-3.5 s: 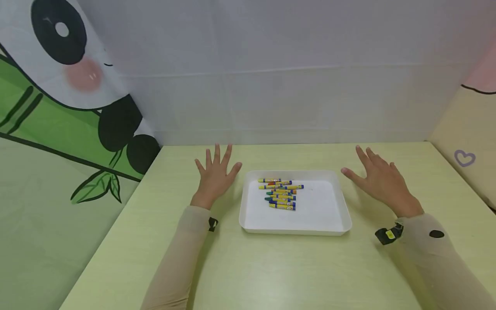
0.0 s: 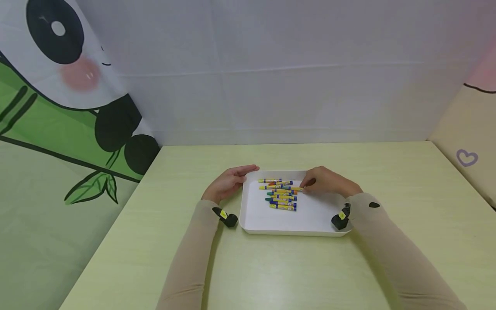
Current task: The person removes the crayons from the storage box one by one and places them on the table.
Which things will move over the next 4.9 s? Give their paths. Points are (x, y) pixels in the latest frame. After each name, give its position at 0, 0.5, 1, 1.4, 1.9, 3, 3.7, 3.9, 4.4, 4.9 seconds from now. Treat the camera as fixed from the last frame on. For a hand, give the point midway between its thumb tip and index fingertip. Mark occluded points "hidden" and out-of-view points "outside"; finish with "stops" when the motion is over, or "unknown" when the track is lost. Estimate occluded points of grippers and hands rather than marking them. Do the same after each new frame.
gray crayon with yellow wrapper: (293, 188) (302, 180) (318, 170) (334, 170) (345, 176) (349, 186) (350, 173) stops
right hand: (295, 190) (303, 183) (319, 174) (334, 176) (345, 181) (346, 191) (346, 174) (346, 171) (334, 161) (309, 168)

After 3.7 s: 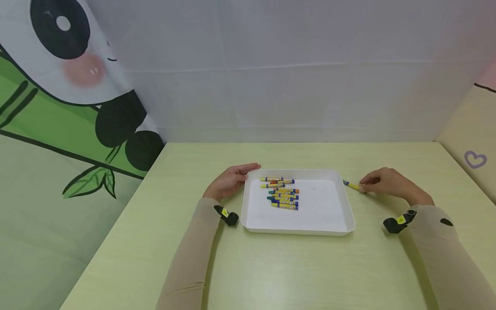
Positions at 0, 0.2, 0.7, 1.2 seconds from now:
right hand: (351, 187) (351, 183) (339, 172) (310, 178)

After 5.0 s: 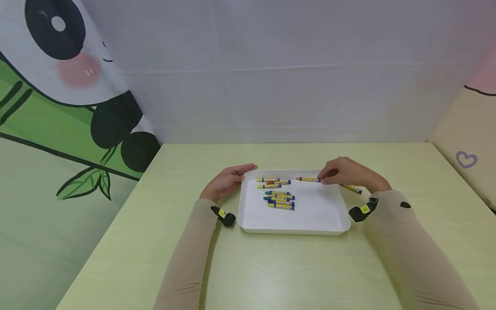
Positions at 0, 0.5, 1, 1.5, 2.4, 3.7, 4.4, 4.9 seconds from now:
brown crayon with yellow wrapper: (308, 179) (326, 174) (337, 177) (344, 176) (348, 193) stops
right hand: (313, 181) (330, 178) (340, 182) (347, 181) (352, 198) (353, 196) (346, 177) (328, 171)

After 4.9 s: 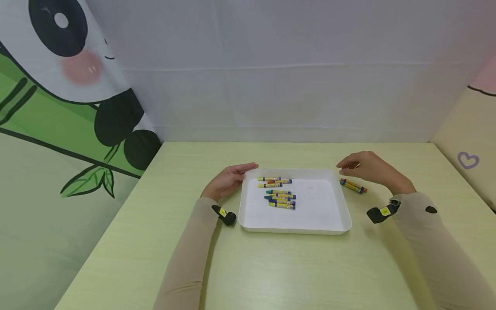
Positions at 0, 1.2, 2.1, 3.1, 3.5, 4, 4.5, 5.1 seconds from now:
golden yellow crayon with yellow wrapper: (283, 195) (283, 195) (283, 195) (280, 199) (279, 198) (281, 192) (291, 188) (308, 181)
right hand: (331, 169) (289, 195) (283, 203) (283, 201) (283, 199) (285, 193) (296, 190) (312, 183)

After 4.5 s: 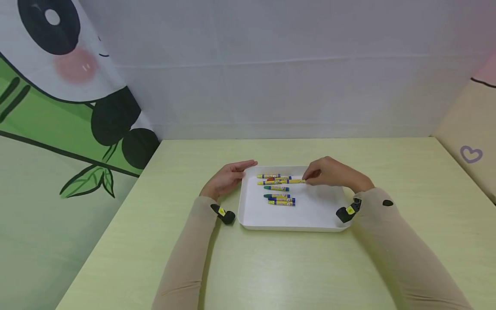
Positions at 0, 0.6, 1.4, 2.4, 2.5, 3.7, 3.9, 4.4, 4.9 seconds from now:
golden yellow crayon with yellow wrapper: (293, 181) (309, 172) (340, 171) (355, 179) (355, 180) (356, 183) (354, 187) stops
right hand: (298, 183) (314, 175) (344, 174) (360, 184) (360, 184) (360, 182) (357, 178) (341, 172) (314, 175)

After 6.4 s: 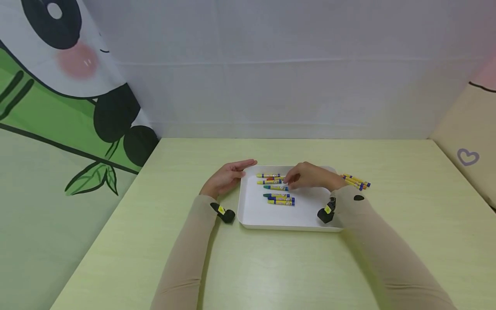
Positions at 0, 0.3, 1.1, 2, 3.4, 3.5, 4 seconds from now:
green crayon with pale yellow wrapper: (276, 188) (276, 188) (276, 187) (286, 182) (329, 169) (332, 169) (347, 171)
right hand: (280, 186) (277, 188) (278, 188) (291, 184) (333, 175) (336, 174) (350, 176)

